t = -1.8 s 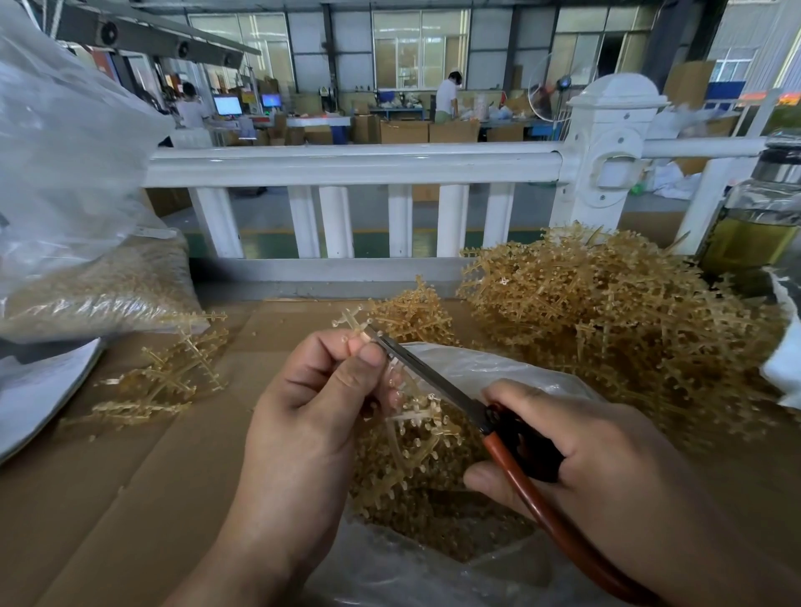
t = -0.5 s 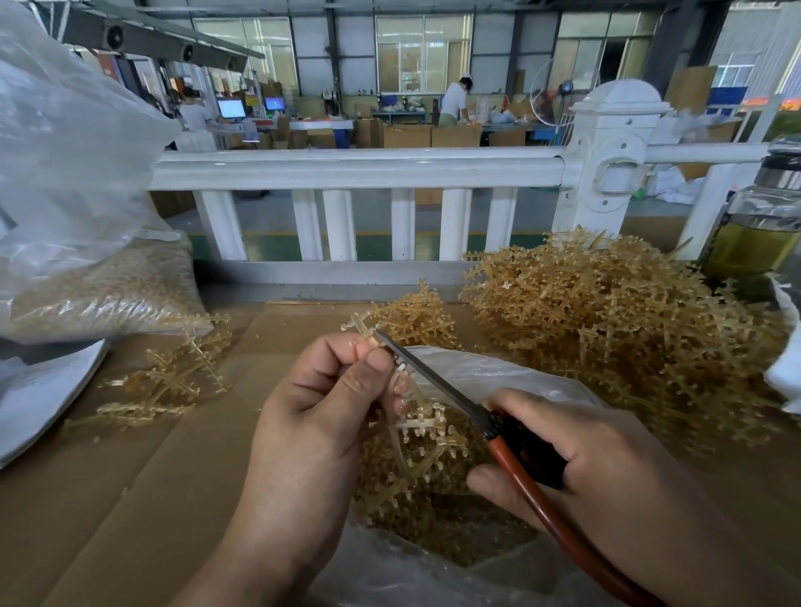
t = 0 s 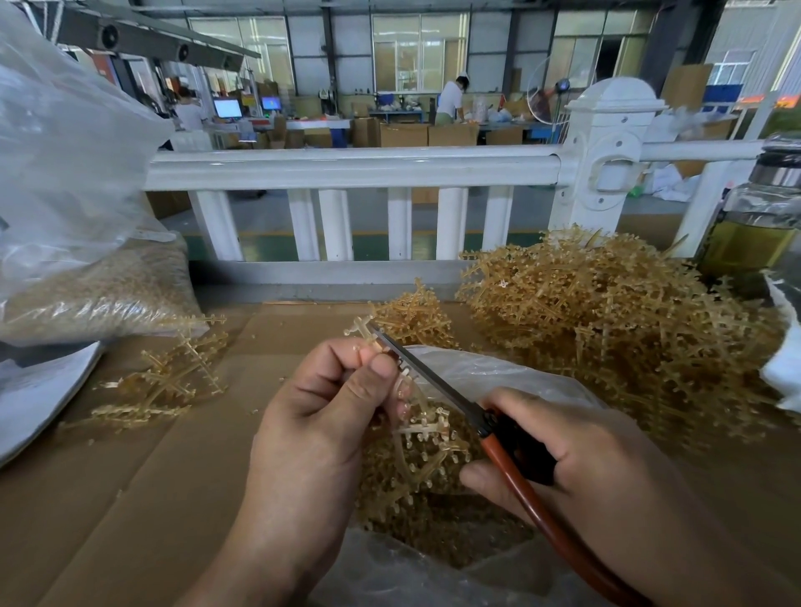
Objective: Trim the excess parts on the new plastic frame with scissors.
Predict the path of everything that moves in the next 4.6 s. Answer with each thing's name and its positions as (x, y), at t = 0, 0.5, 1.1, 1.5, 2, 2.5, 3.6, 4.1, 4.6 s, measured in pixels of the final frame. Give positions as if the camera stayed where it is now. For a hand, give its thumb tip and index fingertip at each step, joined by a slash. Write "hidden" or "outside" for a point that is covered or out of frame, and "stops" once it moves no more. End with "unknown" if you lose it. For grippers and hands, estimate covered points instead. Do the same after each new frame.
red-handled scissors: (491, 442) (487, 441) (483, 441) (487, 437) (489, 439) (529, 385) (554, 381) (564, 377) (518, 409)
amber branched plastic frame: (403, 415) (404, 416) (403, 417) (413, 420) (413, 421) (423, 431) (470, 394) (447, 383) (351, 328)
left hand: (386, 362)/(389, 384) (390, 361)/(387, 381) (386, 363)/(388, 384) (399, 370)/(398, 389) (401, 372)/(400, 389) (408, 368)/(408, 399) (457, 427)/(472, 412) (450, 411)/(466, 412) (351, 353)/(343, 347)
right hand: (466, 487)/(474, 420) (473, 483)/(474, 406) (459, 488)/(465, 414) (460, 476)/(474, 427) (465, 476)/(476, 430) (497, 424)/(475, 379) (498, 416)/(498, 371) (498, 409)/(510, 362) (523, 495)/(481, 363)

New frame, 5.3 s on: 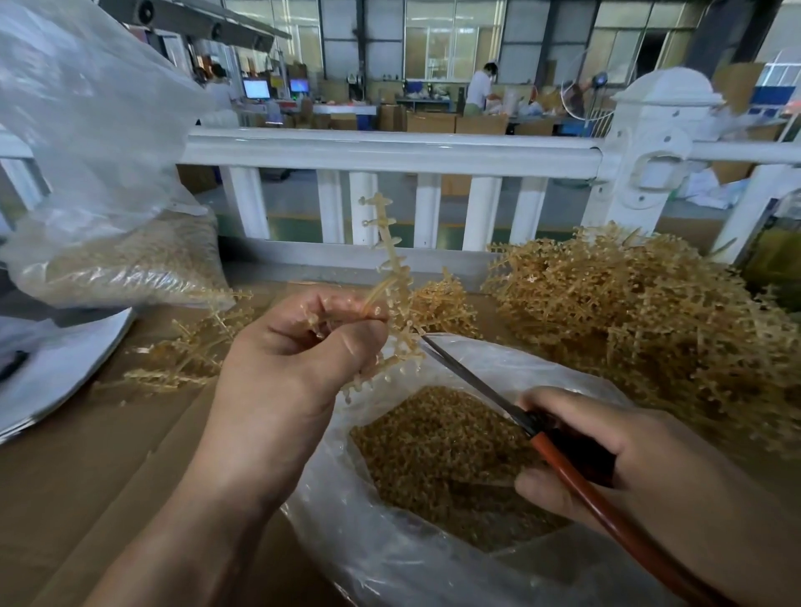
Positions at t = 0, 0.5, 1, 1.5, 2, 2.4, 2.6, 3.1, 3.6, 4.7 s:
red-handled scissors: (541, 441) (583, 380) (584, 398) (583, 399) (591, 388) (546, 401) (513, 438) (507, 441) (504, 445) (510, 441)
amber branched plastic frame: (393, 307) (500, 368) (508, 382) (510, 387) (508, 384) (374, 312) (362, 305) (373, 295) stops
left hand: (380, 333)/(377, 322) (501, 411)/(483, 394) (494, 396)/(458, 387) (511, 405)/(517, 409) (540, 456)/(518, 437) (384, 333)/(376, 331) (375, 329)/(365, 330) (389, 316)/(377, 322) (382, 322)/(378, 332) (379, 320)/(376, 332)
right hand: (546, 501)/(502, 385) (517, 427)/(513, 351) (495, 417)/(514, 380) (505, 414)/(506, 394) (530, 385)/(522, 394) (526, 439)/(499, 380) (480, 487)/(475, 405) (474, 491)/(472, 402) (468, 494)/(475, 405) (477, 482)/(480, 416)

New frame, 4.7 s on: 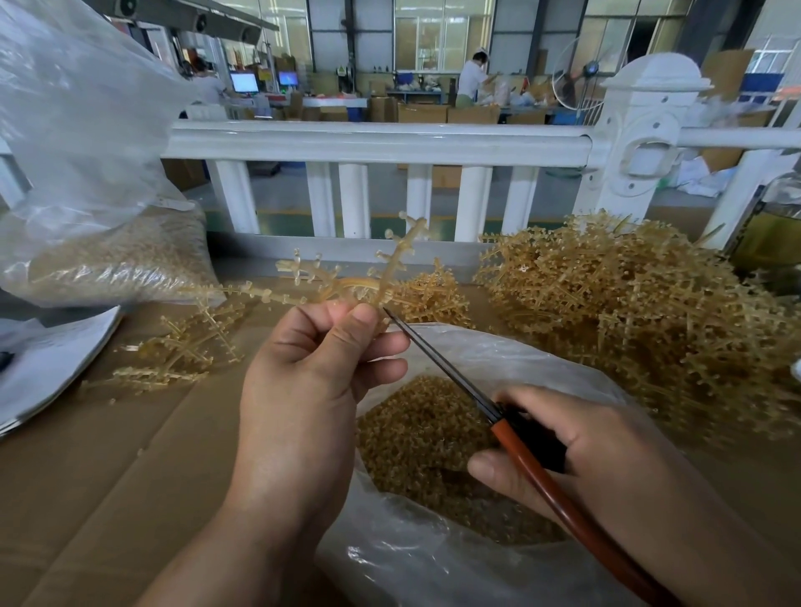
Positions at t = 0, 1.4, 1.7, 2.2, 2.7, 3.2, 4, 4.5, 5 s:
red-handled scissors: (502, 428) (515, 423) (514, 421) (502, 427) (499, 430) (499, 430) (508, 430) (517, 424) (519, 440)
amber branched plastic frame: (364, 289) (386, 293) (387, 291) (369, 281) (362, 281) (366, 285) (365, 290) stops
left hand: (369, 310)/(367, 323) (378, 322)/(392, 327) (390, 326)/(393, 326) (379, 318)/(376, 318) (369, 314)/(366, 319) (376, 319)/(372, 322) (376, 317)/(373, 324) (373, 322)/(369, 320) (352, 297)/(368, 315)
right hand: (469, 469)/(473, 404) (488, 473)/(474, 397) (487, 467)/(473, 400) (475, 473)/(472, 398) (464, 469)/(477, 411) (471, 474)/(482, 392) (483, 478)/(477, 405) (487, 473)/(483, 401) (500, 498)/(478, 404)

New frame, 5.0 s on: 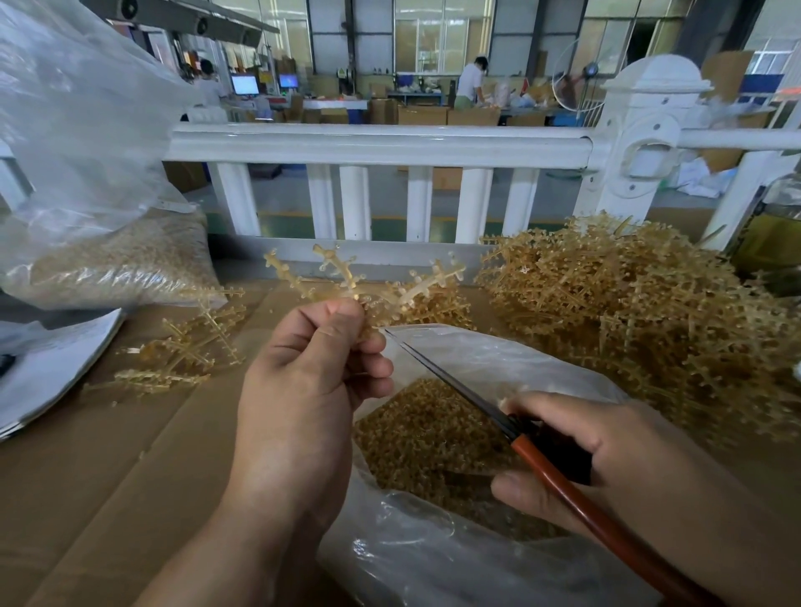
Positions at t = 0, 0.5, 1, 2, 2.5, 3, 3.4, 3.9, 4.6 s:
red-handled scissors: (522, 443) (514, 429) (507, 433) (504, 434) stops
amber branched plastic frame: (362, 297) (382, 304) (386, 305) (381, 303) (380, 303) (386, 304) (387, 305) stops
left hand: (353, 300)/(370, 318) (379, 322)/(390, 334) (385, 328)/(398, 330) (380, 324)/(397, 330) (379, 320)/(394, 331) (384, 321)/(399, 331) (385, 325)/(397, 332) (391, 324)/(406, 330) (391, 327)/(406, 330)
right hand: (504, 502)/(480, 407) (485, 470)/(480, 407) (477, 467)/(478, 403) (473, 475)/(478, 395) (480, 480)/(475, 409) (477, 472)/(484, 415) (474, 472)/(482, 413) (472, 465)/(485, 428) (469, 466)/(485, 425)

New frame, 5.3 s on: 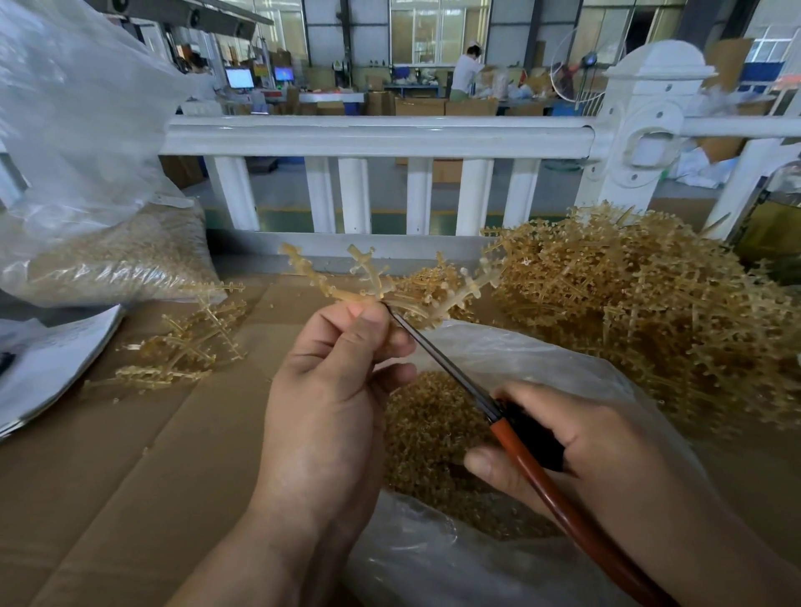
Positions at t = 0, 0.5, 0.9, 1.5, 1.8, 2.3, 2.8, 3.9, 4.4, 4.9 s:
amber branched plastic frame: (384, 297) (380, 302) (378, 304) (378, 303) (374, 307) (366, 305) (360, 310) (378, 309) (383, 315) (383, 315)
left hand: (384, 311)/(382, 326) (389, 315)/(378, 321) (387, 313)/(382, 317) (384, 315)/(383, 321) (382, 319)/(376, 320) (372, 312)/(373, 311) (370, 311)/(374, 315) (386, 317)/(376, 337) stops
right hand: (471, 465)/(482, 418) (473, 467)/(480, 407) (470, 464)/(488, 430) (465, 463)/(480, 437) (470, 473)/(485, 441) (463, 482)/(460, 397) (441, 450)/(435, 347) (451, 458)/(472, 396) (462, 458)/(474, 401) (466, 460)/(475, 407)

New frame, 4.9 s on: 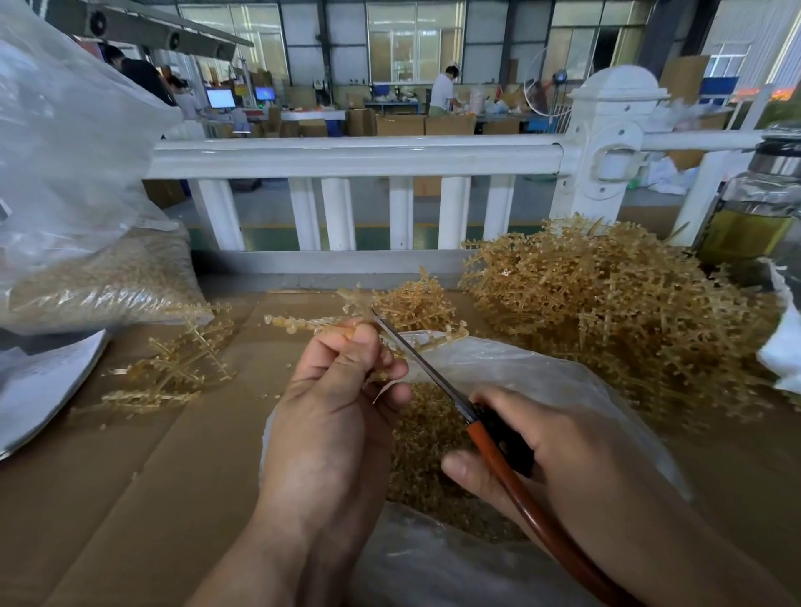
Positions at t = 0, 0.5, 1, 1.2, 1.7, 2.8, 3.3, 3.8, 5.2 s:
left hand: (375, 331)/(365, 353) (375, 330)/(371, 342) (373, 331)/(366, 340) (373, 332)/(365, 341) (371, 332)/(369, 341) (376, 331)/(372, 342) (373, 331)/(367, 347) (379, 331)/(372, 343) (374, 329)/(375, 334)
right hand: (451, 463)/(459, 414) (452, 459)/(453, 414) (454, 457)/(453, 418) (442, 454)/(458, 427) (443, 461)/(463, 423) (457, 461)/(442, 413) (440, 467)/(451, 386) (459, 471)/(454, 396) (439, 463)/(446, 407)

